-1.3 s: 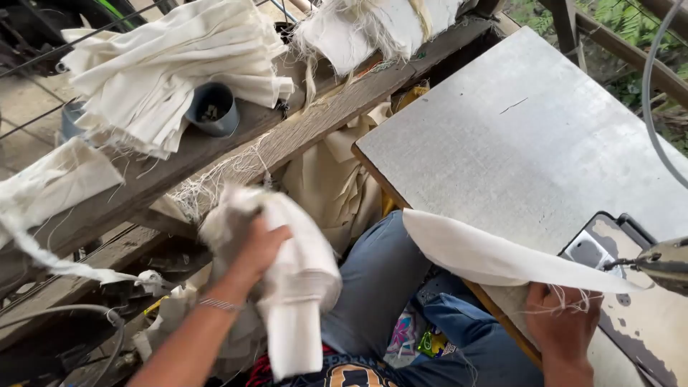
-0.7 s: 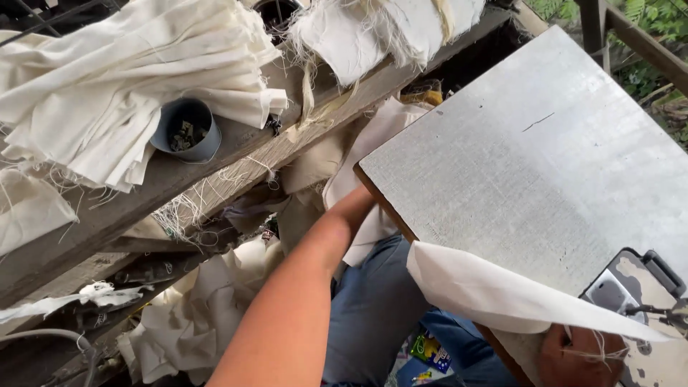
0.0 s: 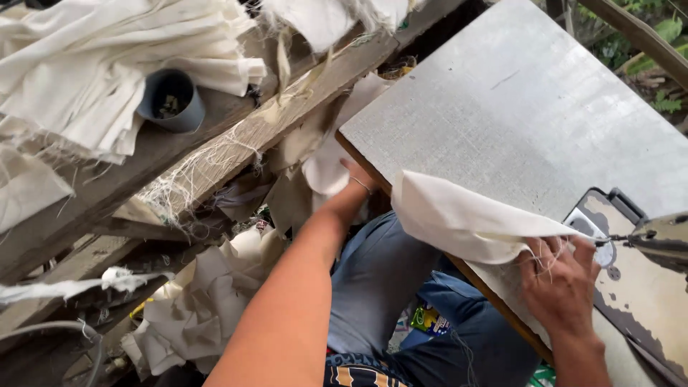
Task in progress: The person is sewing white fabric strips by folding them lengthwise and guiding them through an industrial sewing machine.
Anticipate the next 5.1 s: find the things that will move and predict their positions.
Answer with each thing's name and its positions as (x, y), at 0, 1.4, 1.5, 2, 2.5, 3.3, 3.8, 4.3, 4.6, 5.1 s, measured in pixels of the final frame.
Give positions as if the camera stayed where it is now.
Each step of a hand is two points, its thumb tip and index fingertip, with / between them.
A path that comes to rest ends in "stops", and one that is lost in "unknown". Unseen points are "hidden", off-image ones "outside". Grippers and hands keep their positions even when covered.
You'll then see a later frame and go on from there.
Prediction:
bunch of white fabric pieces: (333, 156) (331, 182) stops
white fabric strip: (473, 224) (499, 200) (499, 194) (476, 197) (493, 198) (488, 207) (485, 214) (483, 226) (480, 244) (530, 276)
left hand: (395, 181)/(383, 159) (489, 239)/(510, 176) (505, 194)/(490, 137) (495, 234)/(500, 233) (505, 218)/(516, 214) (499, 250)/(500, 245) (500, 250)/(502, 244) (493, 267)/(499, 262) (502, 284)/(527, 283) (552, 325)/(589, 306)
right hand: (521, 254)/(527, 231) (536, 254)/(531, 250) (538, 258)/(532, 255) (542, 250)/(540, 250) (557, 249)/(556, 239) (544, 276)/(550, 272) (557, 281)/(555, 278) (552, 270)/(557, 270) (563, 273)/(561, 270) (600, 296)/(604, 282)

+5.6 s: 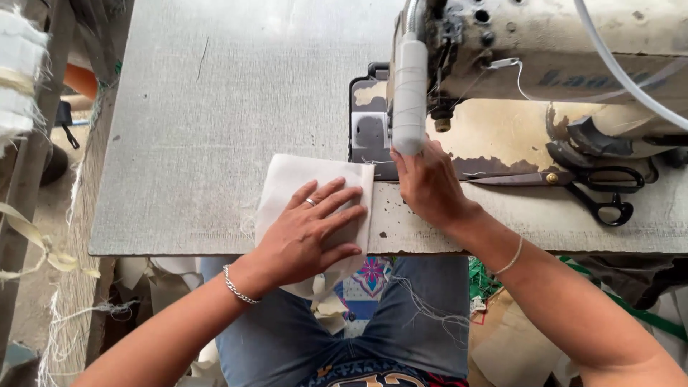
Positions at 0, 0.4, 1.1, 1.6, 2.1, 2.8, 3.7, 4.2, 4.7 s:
white fabric strip: (315, 224) (311, 218) (340, 209) (350, 206) (351, 212) (343, 226) (340, 225) (343, 233) (348, 225)
left hand: (361, 252)/(369, 209) (358, 251)/(367, 207) (387, 229)/(394, 186) (397, 209)/(401, 169) (394, 194)/(399, 161) (353, 267)/(369, 237) (384, 302)/(383, 310) (394, 338)/(398, 344) (389, 343)/(394, 349)
right hand: (393, 152)/(398, 156) (401, 153)/(403, 158) (445, 136)/(453, 141) (399, 165)/(404, 166) (406, 170)/(405, 164) (381, 295)/(397, 275) (389, 345)/(390, 335) (383, 314)/(382, 315) (385, 321)/(385, 327)

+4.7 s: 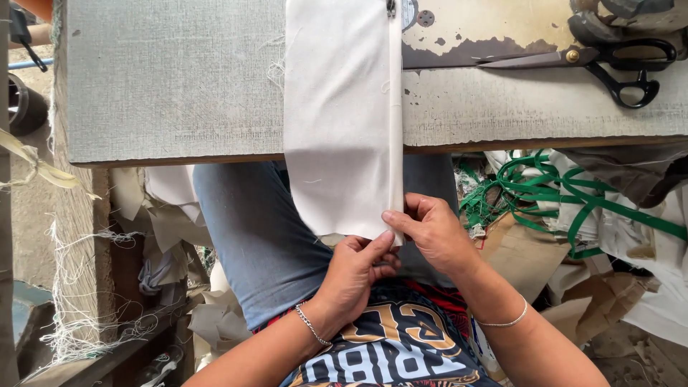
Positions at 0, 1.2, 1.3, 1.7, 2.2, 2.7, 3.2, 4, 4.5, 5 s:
white fabric strip: (344, 116) (349, 118) (351, 117) (358, 113) (357, 95) (347, 12) outside outside outside outside
left hand: (391, 233)/(396, 242) (392, 145)/(403, 100) (376, 163)/(404, 132) (379, 157)/(400, 117) (371, 151)/(399, 120) (365, 62)/(385, 55) (374, 148)/(396, 126) (371, 58)/(389, 44) (370, 27)/outside (178, 23)/outside
right hand: (386, 214)/(386, 221) (419, 250)/(398, 236) (420, 251)/(398, 238) (428, 250)/(404, 233) (426, 235)/(402, 221) (404, 129)/(394, 123) (396, 145)/(392, 122) (394, 62)/(395, 51) (394, 52)/(404, 30) (394, 60)/(390, 24)

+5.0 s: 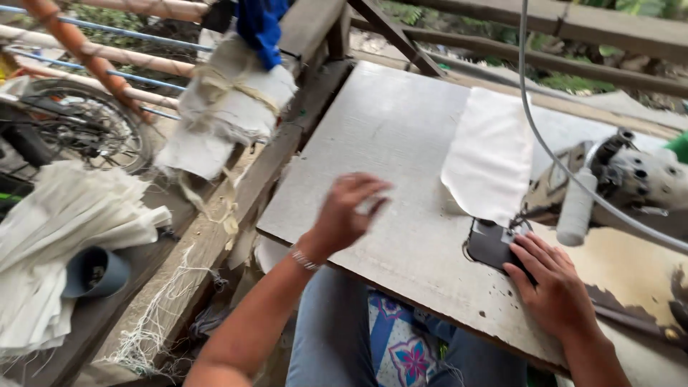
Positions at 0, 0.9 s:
bunch of white fabric pieces: (269, 254) (280, 232)
left hand: (388, 202)/(392, 188) (307, 241)/(298, 249)

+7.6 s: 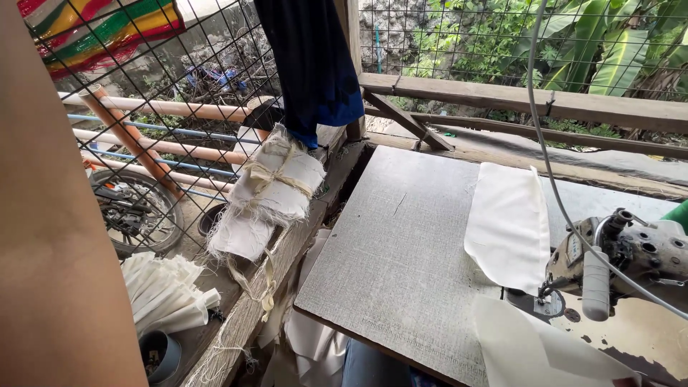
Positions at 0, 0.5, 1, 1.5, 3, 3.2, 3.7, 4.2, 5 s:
white fabric strip: hidden hidden (489, 357) (463, 371) (437, 305) stops
dark blue cloth: (312, 65) (308, 86) (304, 113) (304, 113) (304, 113) (304, 113) (304, 113) (304, 113) hidden

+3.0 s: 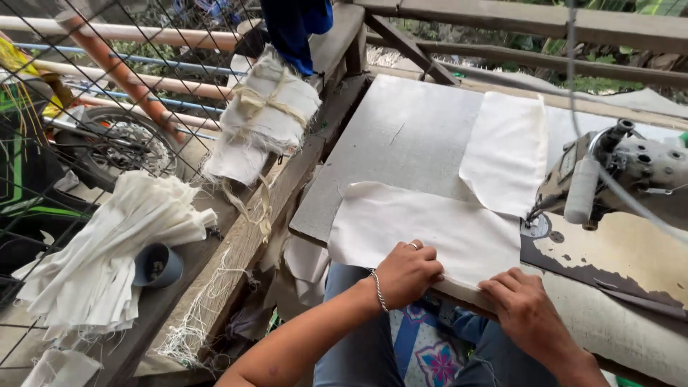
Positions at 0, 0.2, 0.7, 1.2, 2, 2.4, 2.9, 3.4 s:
white fabric strip: (425, 231) (425, 229) (425, 232) (425, 231) (427, 232) (428, 232) (444, 274) (471, 265)
left hand: (442, 276)/(434, 276) (450, 286)/(465, 267) (469, 289)/(463, 286) (467, 289)/(462, 286) (465, 275)/(470, 275) (465, 274)/(470, 272) (498, 282)/(504, 276) (518, 267)/(529, 245)
right hand: (484, 296)/(479, 289) (494, 287)/(481, 265) (488, 305)/(489, 286) (500, 304)/(496, 286) (512, 287)/(520, 295) (511, 283)/(523, 292) (543, 246)/(557, 250) (532, 252)/(532, 238)

